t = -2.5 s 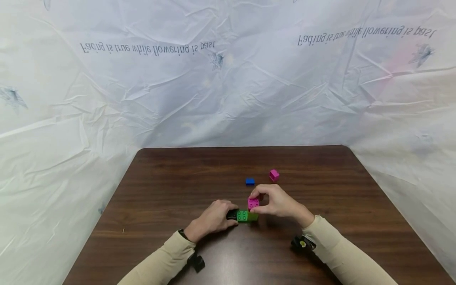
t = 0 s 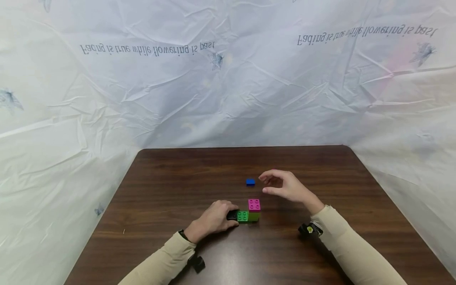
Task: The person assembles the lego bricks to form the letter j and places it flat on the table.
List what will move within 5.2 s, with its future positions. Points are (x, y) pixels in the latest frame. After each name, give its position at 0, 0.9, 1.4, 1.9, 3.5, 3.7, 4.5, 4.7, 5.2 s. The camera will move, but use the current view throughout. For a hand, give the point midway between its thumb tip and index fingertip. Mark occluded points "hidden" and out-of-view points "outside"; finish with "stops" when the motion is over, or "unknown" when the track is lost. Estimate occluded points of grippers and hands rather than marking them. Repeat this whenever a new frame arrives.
right hand: (264, 185) (274, 169) (279, 168) (279, 170) (276, 175) stops

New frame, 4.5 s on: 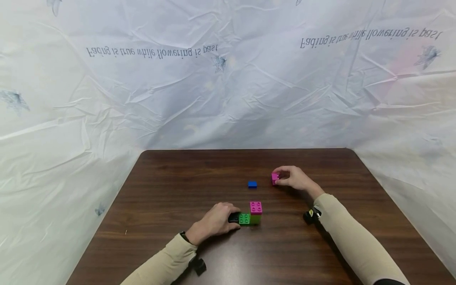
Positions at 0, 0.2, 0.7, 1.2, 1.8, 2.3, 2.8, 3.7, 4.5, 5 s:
pink lego brick: (275, 178) (275, 178) (275, 177) (273, 176) (268, 176) (266, 179) (263, 181) (259, 192) (257, 201) (256, 202)
right hand: (277, 179) (277, 179) (276, 178) (273, 177) (268, 178) (265, 180) (261, 183) (257, 197) (256, 205) (255, 206)

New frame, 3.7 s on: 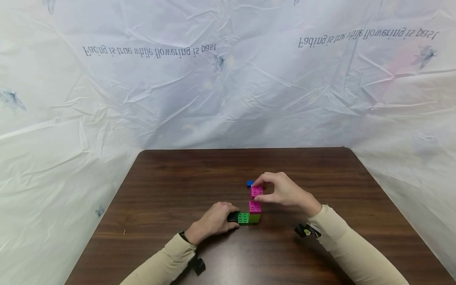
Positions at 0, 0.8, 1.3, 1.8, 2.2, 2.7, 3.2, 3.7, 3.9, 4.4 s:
pink lego brick: (255, 207) (255, 207) (255, 207) (255, 207) (255, 207) (255, 207) (252, 208) (252, 204) (252, 201) (251, 196)
pink lego brick: (257, 192) (255, 201) (255, 201) (254, 201) (253, 201) (253, 202) (254, 199) (253, 193) (252, 191) (252, 188)
right hand: (256, 196) (254, 204) (254, 206) (253, 206) (252, 206) (253, 207) (252, 204) (251, 198) (251, 196) (250, 192)

